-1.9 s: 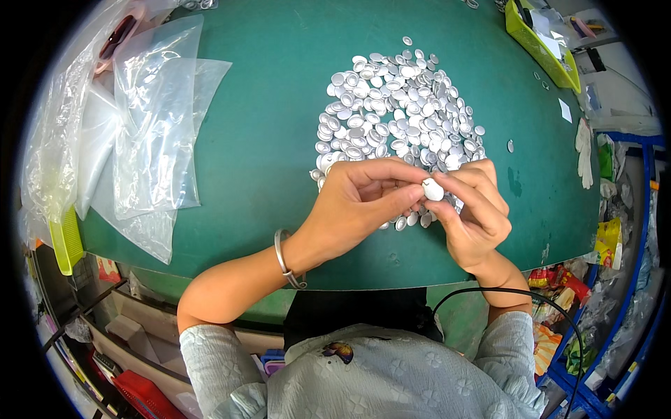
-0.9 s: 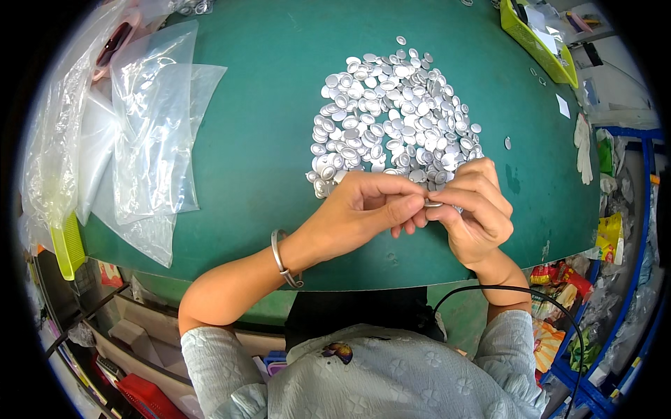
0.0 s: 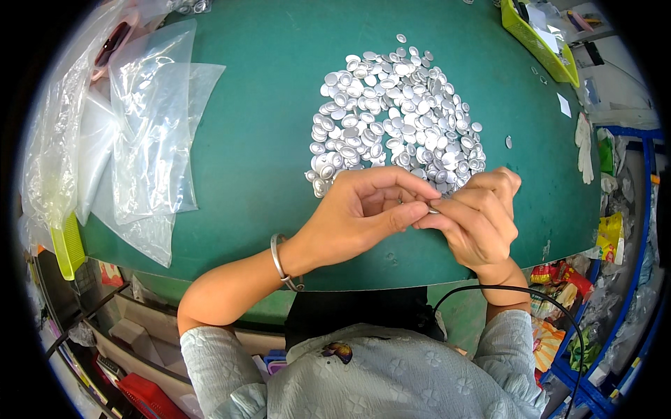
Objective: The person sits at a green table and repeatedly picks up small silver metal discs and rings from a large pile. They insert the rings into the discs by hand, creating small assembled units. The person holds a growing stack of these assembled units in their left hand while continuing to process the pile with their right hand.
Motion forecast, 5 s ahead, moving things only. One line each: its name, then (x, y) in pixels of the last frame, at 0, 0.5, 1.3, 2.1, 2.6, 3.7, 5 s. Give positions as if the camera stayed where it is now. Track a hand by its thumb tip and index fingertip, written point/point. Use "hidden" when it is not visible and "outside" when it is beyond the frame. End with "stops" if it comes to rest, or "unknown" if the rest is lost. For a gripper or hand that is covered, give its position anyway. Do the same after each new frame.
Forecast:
silver oval disc: hidden hidden (461, 125) (424, 188) (425, 200) (425, 200) hidden
left hand: (419, 211)/(431, 194) (414, 199)/(427, 184) (394, 188)/(401, 178) (410, 199)/(417, 177) (407, 199)/(422, 191) (409, 208)/(426, 184) (367, 147)/(387, 136)
right hand: (421, 224)/(436, 202) (434, 196)/(446, 185) (466, 129)/(472, 118) (426, 198)/(429, 185) (421, 207)/(435, 187) (423, 212)/(436, 195) (434, 203)/(439, 191)

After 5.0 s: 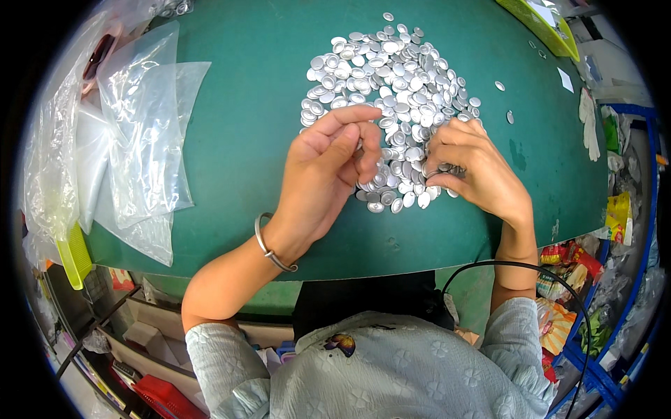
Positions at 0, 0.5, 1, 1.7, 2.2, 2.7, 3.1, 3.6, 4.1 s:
silver oval disc: (428, 176) (420, 162) (418, 164) (415, 169) (397, 180) hidden hidden hidden hidden
silver oval disc: hidden hidden hidden hidden hidden (427, 103) (399, 148) (406, 160) (409, 159)
left hand: (356, 127)/(377, 115) (408, 171)/(409, 151) (401, 167)/(405, 157) (398, 165)/(412, 159) (401, 161)/(416, 166) (401, 163)/(420, 164) (393, 152)/(403, 142) (406, 173)/(415, 149) (403, 170)/(411, 151)
right hand: (435, 183)/(439, 170) (432, 163)/(427, 156) (428, 167)/(425, 169) (419, 176)/(424, 174) (429, 112)/(432, 100) (427, 110)/(431, 99) (412, 162)/(417, 145) (418, 165)/(416, 162) (421, 167)/(426, 158)

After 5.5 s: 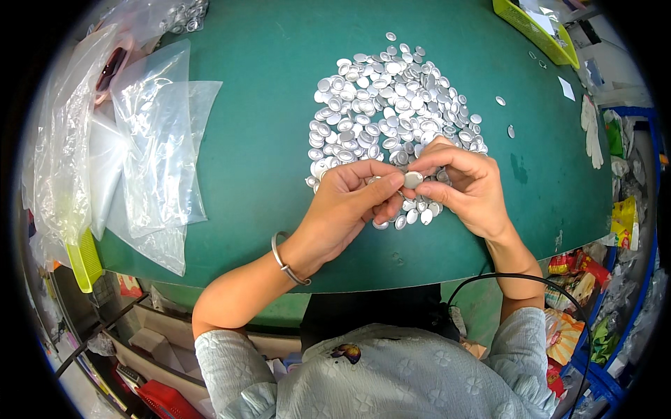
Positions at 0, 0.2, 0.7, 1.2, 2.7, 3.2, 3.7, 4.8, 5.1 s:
stack of assembled silver discs: (375, 182) (375, 184) (377, 192) (376, 195) (377, 191) (385, 207) (395, 211) (373, 187) (378, 187)
left hand: (395, 177)/(406, 182) (396, 178)/(407, 186) (404, 191)/(407, 193) (410, 202)/(406, 197) (405, 191)/(407, 193) (400, 179)/(415, 200) (397, 190)/(414, 206) (403, 191)/(405, 173) (404, 190)/(411, 171)
right hand: (418, 191)/(412, 170) (419, 193)/(413, 171) (424, 190)/(412, 175) (428, 191)/(410, 179) (426, 185)/(407, 178) (424, 190)/(422, 190) (438, 137)/(440, 117) (419, 185)/(419, 171) (418, 193)/(421, 183)

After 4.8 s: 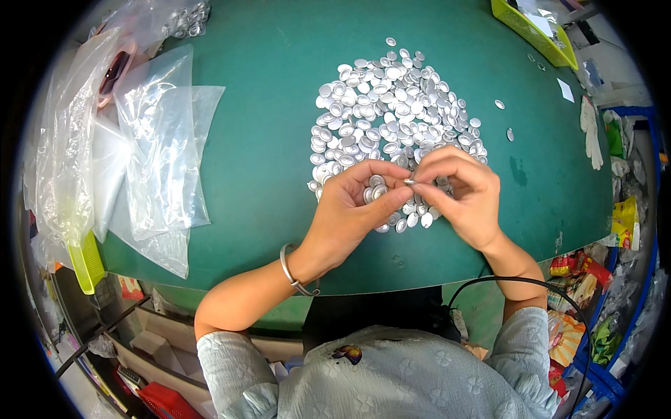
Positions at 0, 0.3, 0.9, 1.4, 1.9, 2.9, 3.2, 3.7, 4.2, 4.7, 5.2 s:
silver oval disc: (409, 182) (408, 185) (412, 191) (385, 168) hidden hidden hidden hidden hidden hidden hidden
silver oval disc: hidden hidden hidden hidden (418, 158) (411, 182) (410, 183) hidden hidden hidden hidden
silver oval disc: hidden hidden hidden hidden hidden hidden hidden hidden (460, 128) (413, 185) (411, 188)
stack of assembled silver discs: (374, 191) (379, 191) (386, 196) (376, 195) (366, 194) (374, 190) (374, 189) (374, 197) (373, 205) (373, 213) (371, 195)
left hand: (404, 194)/(406, 176) (404, 194)/(412, 175) (404, 202)/(423, 182) (383, 170)/(395, 173) (362, 182)/(364, 196) (400, 190)/(402, 183) (402, 190)/(402, 184) (395, 184)/(404, 193) (396, 190)/(407, 200) (391, 179)/(401, 199) (403, 190)/(406, 188)
right hand: (419, 189)/(420, 174) (419, 196)/(421, 187) (429, 211)/(418, 196) (450, 150)/(449, 140) (427, 166)/(432, 153) (421, 186)/(412, 167) (419, 186)/(408, 170) (436, 169)/(437, 158) (456, 142)/(457, 132) (421, 186)/(416, 178) (418, 194)/(413, 178)

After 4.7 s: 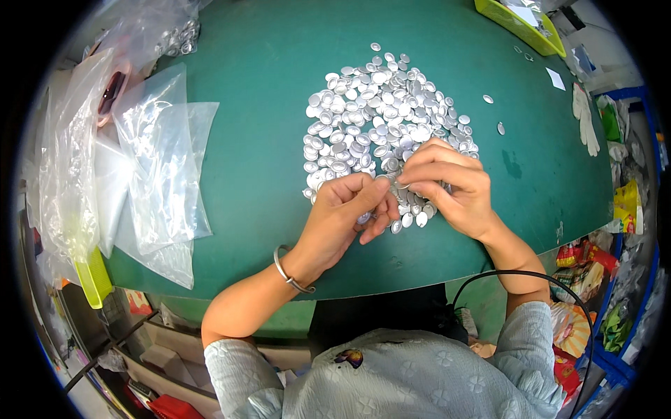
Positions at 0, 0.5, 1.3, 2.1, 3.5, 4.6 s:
silver oval disc: (403, 185) (400, 189) (402, 191) (406, 198) (408, 204) (425, 210)
stack of assembled silver discs: (365, 216) (363, 198) (363, 201) (364, 205) (364, 213) (380, 219)
left hand: (380, 181)/(392, 200) (393, 191)/(396, 189) (396, 198)/(395, 194) (400, 203)/(396, 205) (401, 209)/(398, 211) (413, 225)/(411, 219)
right hand: (411, 187)/(405, 178) (408, 194)/(401, 179) (409, 197)/(399, 181) (416, 198)/(399, 189) (417, 208)/(406, 198) (424, 210)/(424, 202)

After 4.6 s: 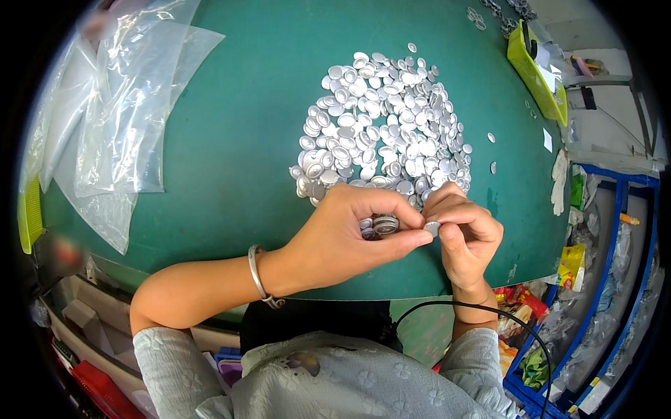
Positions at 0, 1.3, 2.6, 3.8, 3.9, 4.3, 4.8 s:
silver oval disc: (432, 228) (430, 232) (427, 233) (504, 161) (525, 167) (523, 187) (523, 187)
stack of assembled silver discs: (380, 225) (378, 225) (378, 222) hidden hidden (381, 221) (358, 187)
left hand: (416, 241)/(414, 234) (414, 237)/(417, 232) (418, 239)/(416, 235) (415, 214)/(409, 248) (417, 215)/(410, 247) (404, 197)/(418, 204) (387, 150)/(395, 150)
right hand: (430, 228)/(431, 220) (419, 242)/(429, 222) (412, 247)/(430, 223) (512, 167)/(512, 166) (526, 173)/(529, 173) (477, 157)/(480, 149) (433, 135)/(438, 132)

